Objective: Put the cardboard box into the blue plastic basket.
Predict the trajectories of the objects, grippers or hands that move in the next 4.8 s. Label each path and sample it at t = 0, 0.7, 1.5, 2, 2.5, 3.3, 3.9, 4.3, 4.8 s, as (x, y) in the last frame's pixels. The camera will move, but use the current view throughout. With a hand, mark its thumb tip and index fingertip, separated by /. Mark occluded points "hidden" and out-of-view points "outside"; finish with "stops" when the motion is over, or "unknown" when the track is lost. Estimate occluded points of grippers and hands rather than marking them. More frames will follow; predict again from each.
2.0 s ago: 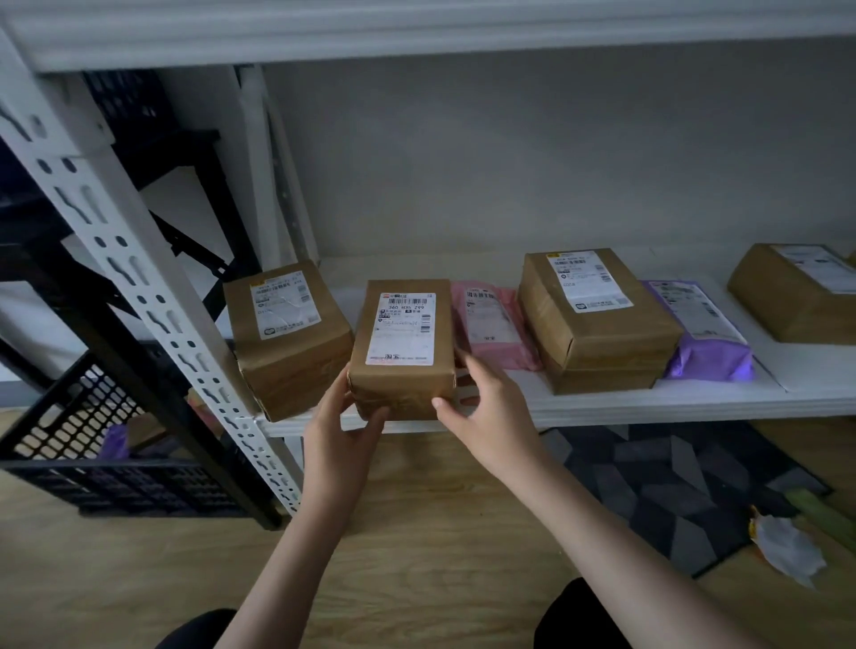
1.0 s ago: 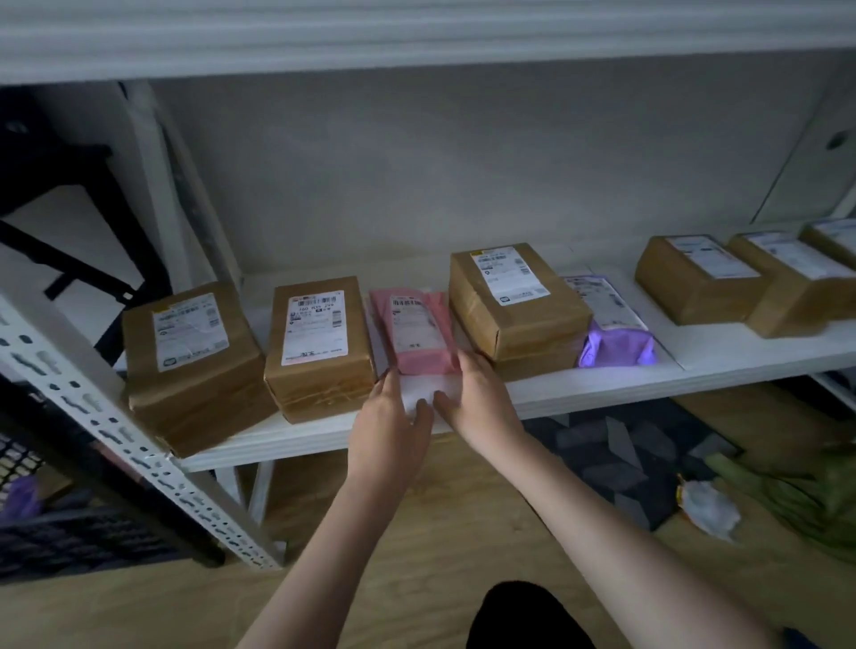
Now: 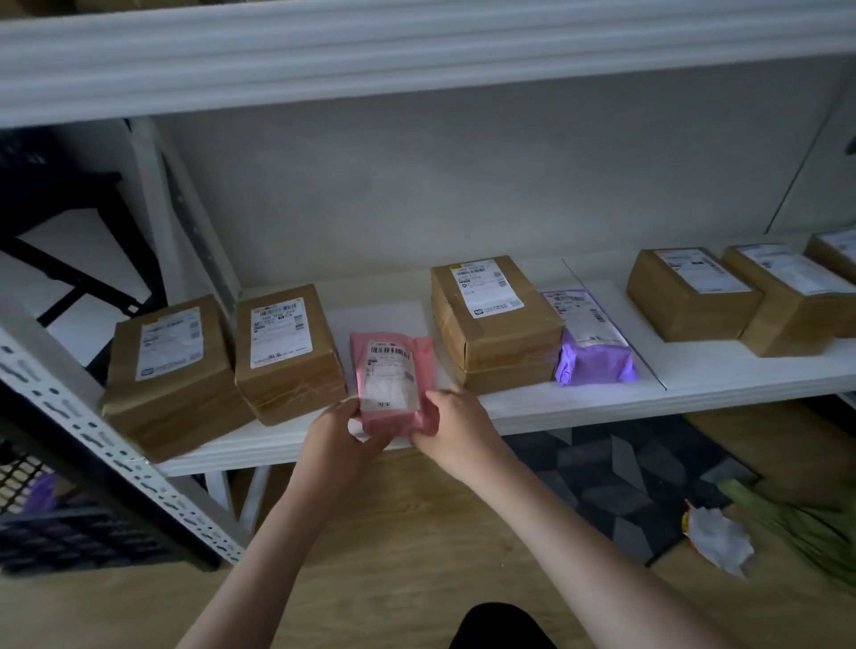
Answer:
pink mailer bag: (392, 380) (394, 353) (394, 348) (390, 366) stops
large cardboard box: (495, 320) (495, 320) (495, 320) (495, 320) (495, 320) (491, 321) (484, 318) (501, 312) (508, 288)
left hand: (395, 427)/(379, 409) (397, 419)/(382, 388) (395, 428)/(382, 396) (396, 423)/(383, 406) (400, 423)/(390, 402) (500, 390)/(460, 326) (488, 376)/(455, 317) (498, 382)/(454, 309) (512, 391)/(456, 319)
right hand: (407, 430)/(418, 420) (411, 417)/(417, 382) (413, 419)/(423, 378) (414, 416)/(415, 405) (489, 415)/(492, 393) (517, 372)/(534, 343) (522, 374)/(535, 341) (537, 377)/(553, 367) (557, 378)/(570, 345)

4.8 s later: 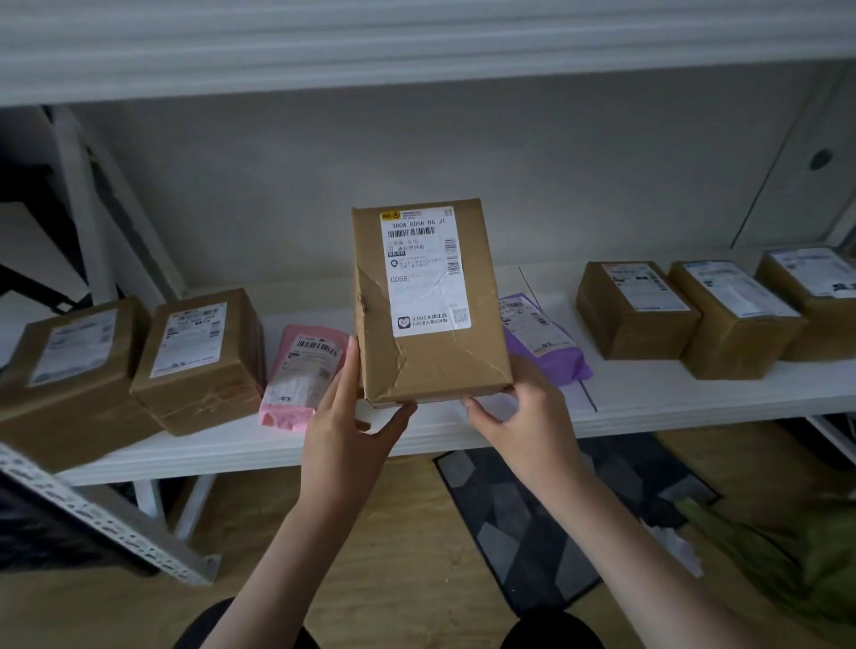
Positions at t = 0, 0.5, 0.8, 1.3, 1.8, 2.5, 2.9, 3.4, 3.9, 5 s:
large cardboard box: (428, 301) (419, 314) (422, 337) (401, 332) stops
purple mailer bag: (540, 340) (540, 340) (540, 340) (540, 340) (518, 341) (528, 341) (544, 310) (540, 326) (532, 342) (532, 342)
left hand: (414, 412)/(355, 334) (407, 410)/(354, 336) (397, 410)/(370, 350) (382, 398)/(383, 412) (550, 381)/(514, 339) (550, 377)/(520, 343) (556, 380)/(519, 329) (555, 386)/(517, 341) (595, 412)/(573, 353) (646, 345)/(615, 300)
right hand: (464, 399)/(479, 365) (453, 402)/(461, 374) (448, 401)/(453, 376) (497, 381)/(508, 346) (525, 364)/(539, 323) (553, 378)/(553, 349) (579, 370)/(593, 327) (569, 377)/(574, 337) (624, 384)/(625, 350) (643, 345)/(651, 303)

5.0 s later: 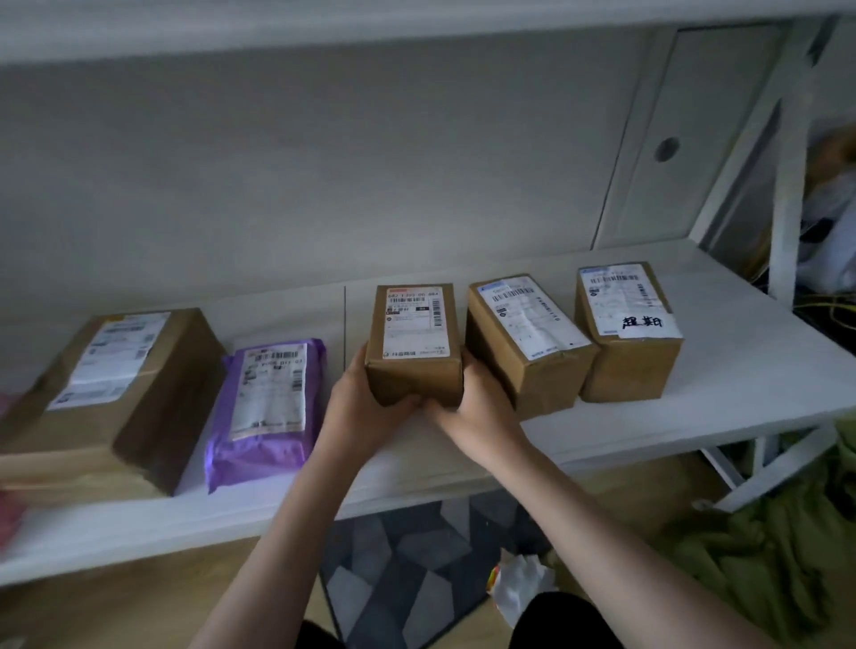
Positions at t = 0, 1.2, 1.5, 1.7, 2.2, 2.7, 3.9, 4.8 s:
small cardboard box with red-marked label: (415, 341) (438, 349) (419, 370) (399, 378) (387, 371) stops
narrow cardboard box with wrinkled label: (530, 341) (530, 341) (530, 341) (530, 341) (530, 341) (522, 345) (509, 348) (501, 341)
left hand: (420, 398)/(392, 341) (460, 437)/(399, 358) (429, 445)/(384, 371) (410, 447)/(377, 378) (476, 479)/(485, 433) (571, 424)/(518, 343) (534, 423)/(503, 346) (639, 417)/(576, 360)
right hand: (418, 397)/(437, 341) (461, 434)/(479, 368) (443, 438)/(450, 376) (431, 437)/(432, 380) (482, 431)/(469, 388) (574, 407)/(592, 358) (554, 411)/(553, 367) (670, 413)/(685, 359)

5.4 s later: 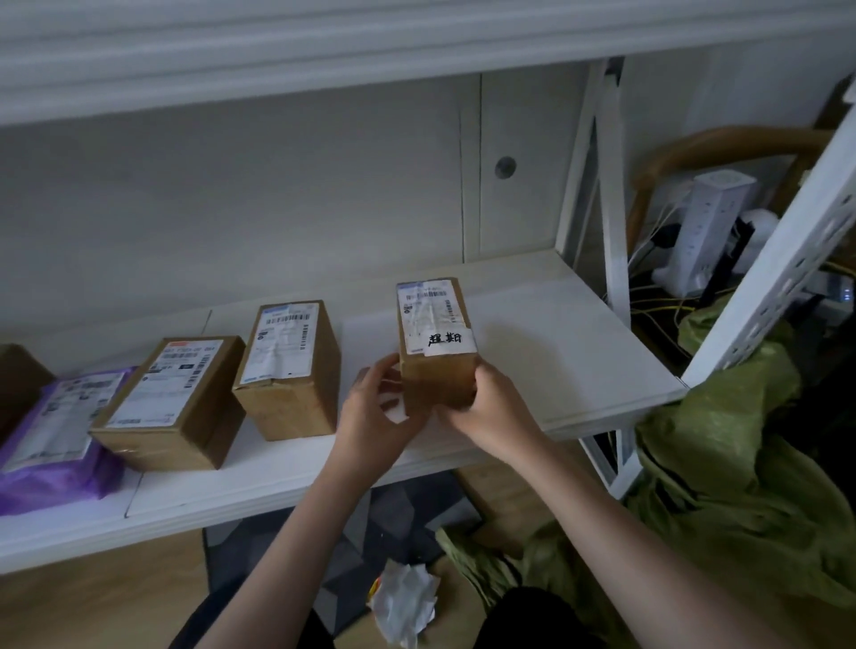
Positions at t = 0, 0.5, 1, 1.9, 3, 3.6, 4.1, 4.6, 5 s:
cardboard box with handwritten sticker: (436, 341) (432, 328) (367, 347) outside hidden hidden hidden hidden hidden
left hand: (431, 410)/(402, 359) (419, 408)/(389, 340) (363, 448)/(325, 367) outside unknown
right hand: (431, 402)/(438, 354) (442, 405)/(446, 359) (385, 444)/(385, 383) outside unknown

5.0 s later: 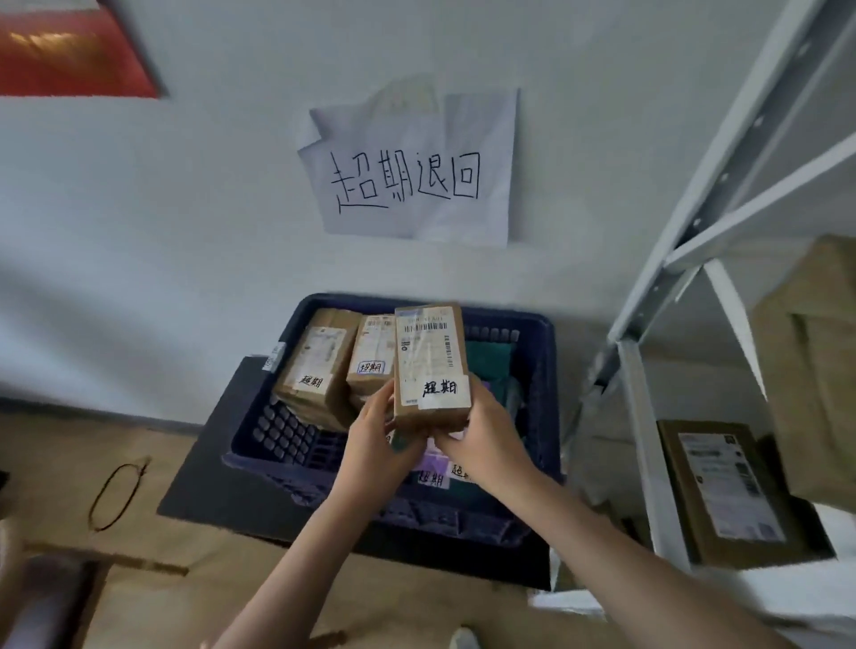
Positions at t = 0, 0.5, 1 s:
left hand: (430, 432)/(410, 376) (429, 415)/(427, 380) (429, 404)/(424, 383)
right hand: (427, 431)/(439, 377) (438, 410)/(444, 379) (434, 409)/(440, 386)

